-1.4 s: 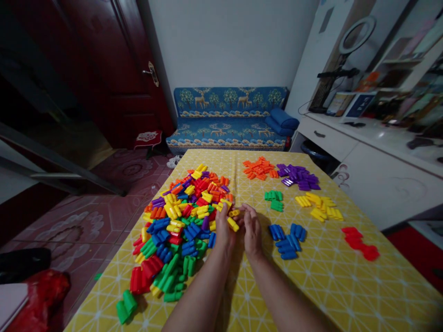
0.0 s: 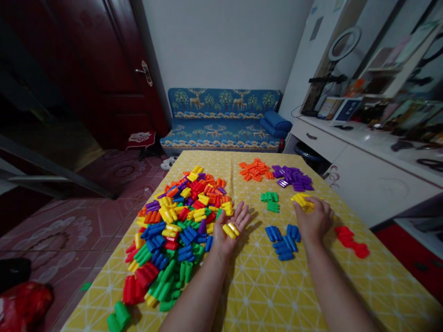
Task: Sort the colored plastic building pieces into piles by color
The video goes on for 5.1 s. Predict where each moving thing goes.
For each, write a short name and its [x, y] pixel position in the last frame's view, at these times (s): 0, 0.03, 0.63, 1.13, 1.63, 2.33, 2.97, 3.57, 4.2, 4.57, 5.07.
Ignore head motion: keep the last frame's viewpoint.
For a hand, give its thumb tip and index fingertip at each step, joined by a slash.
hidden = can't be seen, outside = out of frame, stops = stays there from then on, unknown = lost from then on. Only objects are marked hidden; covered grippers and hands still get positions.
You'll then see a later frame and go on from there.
yellow building piece: [228, 208] [228, 208] [235, 209] [250, 206] [328, 210] [330, 214] stops
yellow building piece: [230, 230] [231, 229] [234, 233] [234, 234] [234, 232] [235, 230] [281, 221] [318, 214] stops
left hand: [226, 209]/[236, 203] [226, 209]/[236, 203] [235, 211]/[243, 205] [235, 213]/[242, 206] [232, 211]/[239, 203] [230, 210]/[238, 203] [219, 209]/[236, 203] [220, 208]/[236, 204] [231, 209]/[239, 207] [234, 214]/[239, 207] [204, 208]/[207, 196]
right hand: [296, 202]/[303, 200] [301, 202]/[308, 201] [241, 216]/[241, 203] [253, 209]/[255, 202] [320, 205]/[326, 204] [239, 236]/[230, 224] unknown

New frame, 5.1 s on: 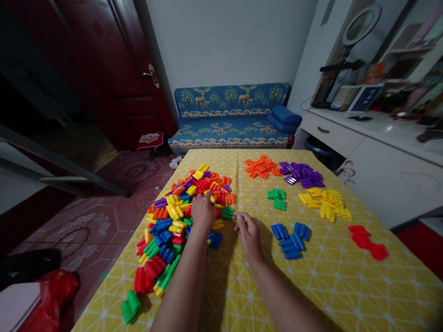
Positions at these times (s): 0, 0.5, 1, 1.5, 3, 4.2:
yellow building piece: [210, 196] [215, 197] [221, 198] [227, 200] hidden hidden
orange building piece: hidden hidden hidden hidden [248, 212] [236, 202]
left hand: [210, 205]/[212, 193] [221, 200]/[225, 194] [223, 202]/[228, 196] [223, 194]/[221, 190] [245, 219]/[241, 204] [226, 209]/[229, 205]
right hand: [240, 215]/[234, 216] [239, 215]/[233, 216] [238, 215]/[232, 217] [238, 216]/[232, 220] [249, 212]/[246, 209] [238, 219]/[234, 207]

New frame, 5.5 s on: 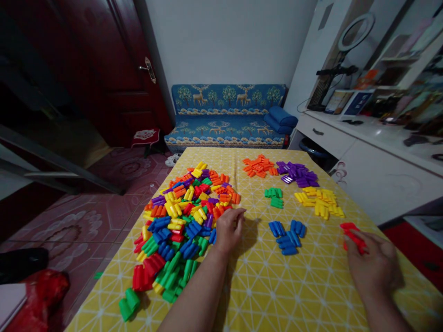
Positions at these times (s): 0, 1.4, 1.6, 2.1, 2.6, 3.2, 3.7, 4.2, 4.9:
blue building piece: [213, 236] [222, 226] [225, 223] [254, 215] [224, 202] [234, 223] [288, 220] [313, 229] [311, 237]
blue building piece: hidden hidden [219, 207] [217, 209] [199, 206] [231, 211] [283, 215] [283, 222] [283, 222]
left hand: [242, 216]/[247, 212] [211, 221]/[212, 206] [216, 214]/[217, 200] [219, 211]/[218, 205] [209, 200]/[207, 197] [228, 209]/[235, 197] [242, 219]/[249, 213] [230, 209]/[234, 209] [213, 213]/[216, 203]

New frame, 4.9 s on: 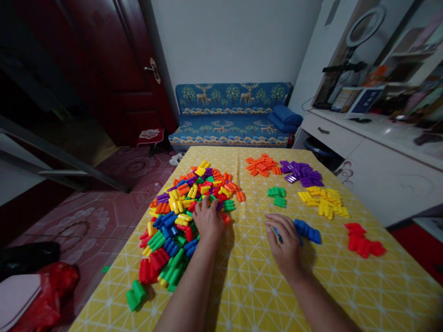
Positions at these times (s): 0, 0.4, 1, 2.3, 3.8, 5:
orange building piece: [240, 196] [240, 196] [240, 196] [243, 196] hidden [247, 159]
green building piece: [229, 206] [229, 206] [234, 204] [263, 193] stops
yellow building piece: hidden hidden hidden [231, 190] [231, 190] [254, 187]
left hand: [216, 211]/[219, 201] [218, 208]/[217, 205] [228, 205]/[231, 198] [222, 204]/[225, 200] [225, 207]/[231, 203] [224, 209]/[228, 202]
right hand: [270, 228]/[264, 223] [234, 214]/[225, 199] [234, 209]/[235, 199] [240, 194]/[239, 192] unknown

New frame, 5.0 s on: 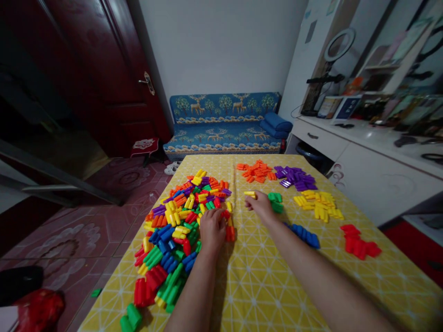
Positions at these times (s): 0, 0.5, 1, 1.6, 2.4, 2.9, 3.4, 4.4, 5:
yellow building piece: [251, 195] [310, 194] [309, 195] [309, 195] hidden hidden hidden hidden hidden
yellow building piece: [229, 207] [229, 207] [229, 207] [232, 221] [290, 207] [326, 198] hidden hidden hidden
bunch of red building pieces: hidden hidden hidden [228, 216] [228, 216] [228, 216] [228, 216] [234, 219] [243, 226]
left hand: [222, 219]/[226, 211] [223, 219]/[226, 211] [219, 219]/[226, 210] [221, 218]/[226, 212] [221, 219]/[227, 212] [221, 220]/[226, 212] [223, 218]/[228, 214] [226, 218]/[230, 214] [231, 220]/[234, 222]
right hand: [247, 197]/[246, 197] [308, 196]/[308, 188] [230, 228]/[222, 202] [231, 226]/[228, 221] unknown

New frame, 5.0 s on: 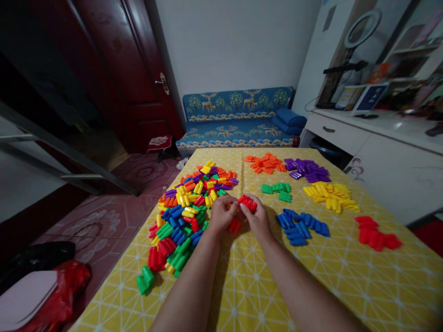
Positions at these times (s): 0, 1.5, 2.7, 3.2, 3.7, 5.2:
bunch of red building pieces: [247, 204] [244, 209] [244, 208] [242, 200] [241, 200] [326, 201]
left hand: [237, 203]/[240, 206] [249, 214]/[251, 198] [248, 213]/[250, 197] [245, 209]/[246, 192] [245, 209]/[246, 192] [249, 208]/[247, 199]
right hand: [242, 204]/[244, 196] [246, 199]/[243, 200] [244, 198]/[242, 200] [249, 197]/[244, 193] [247, 198]/[241, 193] [324, 200]/[326, 192]

